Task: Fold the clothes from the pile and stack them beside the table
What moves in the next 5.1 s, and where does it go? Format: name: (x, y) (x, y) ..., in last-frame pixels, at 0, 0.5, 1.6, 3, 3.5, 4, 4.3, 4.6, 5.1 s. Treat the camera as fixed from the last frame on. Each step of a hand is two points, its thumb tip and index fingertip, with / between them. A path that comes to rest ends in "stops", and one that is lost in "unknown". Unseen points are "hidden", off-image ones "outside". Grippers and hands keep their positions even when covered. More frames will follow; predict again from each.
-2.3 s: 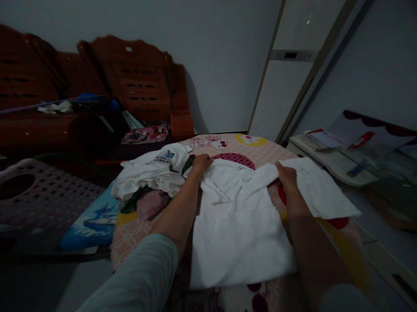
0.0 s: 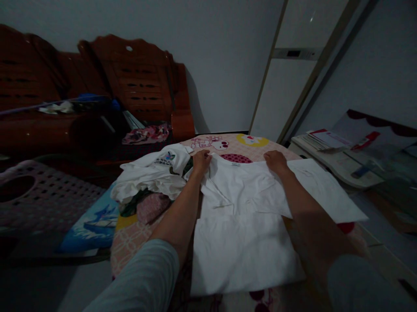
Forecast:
left hand: (209, 157)/(210, 152) (209, 155)/(211, 154) (197, 159)/(201, 157) (211, 159)/(214, 153) (216, 163)/(218, 156) (201, 161)/(204, 156) (204, 163)/(205, 155) (208, 164)/(211, 156) (222, 165)/(229, 161)
right hand: (266, 156)/(264, 161) (262, 157)/(260, 156) (233, 197)/(227, 189) (234, 193)/(230, 190) (235, 189)/(233, 187) (235, 192)/(234, 184) (235, 192)/(237, 186) (237, 192)/(235, 184) (236, 193)/(235, 188)

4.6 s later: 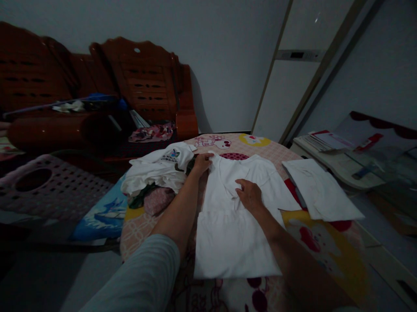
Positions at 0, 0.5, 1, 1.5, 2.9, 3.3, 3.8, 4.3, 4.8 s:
left hand: (210, 162)/(214, 154) (224, 163)/(230, 160) (238, 176)/(249, 176) (239, 181)/(246, 180) (247, 187)/(252, 177) (249, 181)/(251, 173) (238, 162)/(239, 163) (223, 168)/(227, 161) (223, 170)/(226, 168)
right hand: (238, 189)/(236, 181) (237, 190)/(236, 185) (246, 194)/(238, 190) (242, 193)/(240, 195) (285, 195)/(289, 190) (280, 179)/(282, 178) (258, 152)/(256, 146) unknown

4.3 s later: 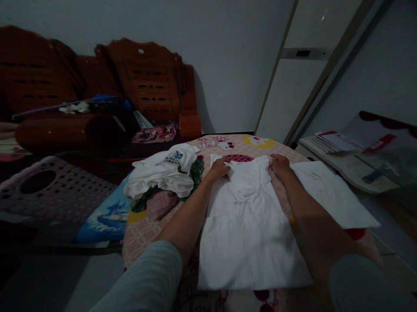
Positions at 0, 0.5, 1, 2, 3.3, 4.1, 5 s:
left hand: (227, 170)/(231, 163) (227, 172)/(230, 170) (226, 172)/(230, 170) (226, 171)/(227, 168) (223, 169)/(224, 164) (242, 196)/(240, 198) (232, 225)/(224, 222)

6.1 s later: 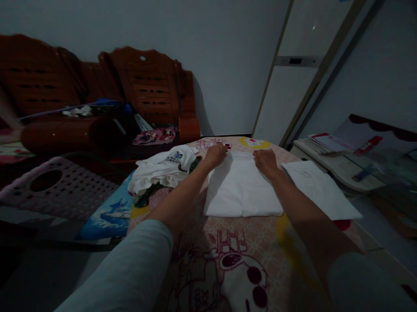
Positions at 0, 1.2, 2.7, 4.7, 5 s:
left hand: (224, 155)/(226, 153) (207, 192)/(207, 188) (211, 205)/(212, 193) (215, 157)/(212, 150) (211, 165)/(216, 152)
right hand: (256, 158)/(253, 159) (278, 202)/(279, 209) (275, 207)/(278, 213) (262, 156)/(264, 157) (277, 163)/(275, 162)

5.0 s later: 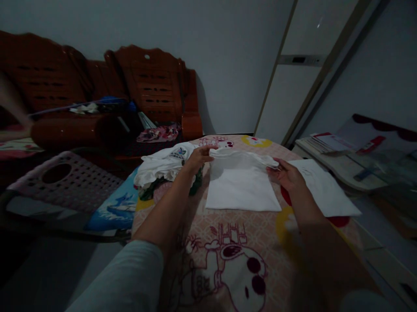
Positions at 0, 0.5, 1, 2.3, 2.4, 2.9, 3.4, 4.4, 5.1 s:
plain white T-shirt: (242, 180) (244, 189) stops
left hand: (213, 160)/(218, 148) (214, 186)/(219, 184) (215, 174)/(222, 176) (244, 193)/(246, 183) (244, 193)/(247, 183) (243, 194)/(246, 183) (243, 194)/(246, 183) (244, 195)/(247, 183) (232, 183)/(234, 174)
right hand: (278, 160)/(276, 159) (278, 178)/(275, 178) (275, 179)/(272, 178) (265, 172)/(267, 177) (264, 173)/(267, 175) (262, 170)/(266, 175) unknown

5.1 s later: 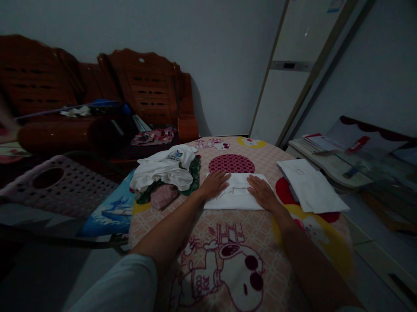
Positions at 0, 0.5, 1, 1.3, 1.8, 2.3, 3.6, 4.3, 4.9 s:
left hand: (228, 184)/(231, 175) (228, 184)/(231, 175) (228, 184)/(231, 175) (228, 184)/(231, 175) (227, 183)/(230, 175) (228, 184)/(230, 175) (212, 174)/(210, 172) (213, 172)/(212, 170) (214, 175)/(213, 169)

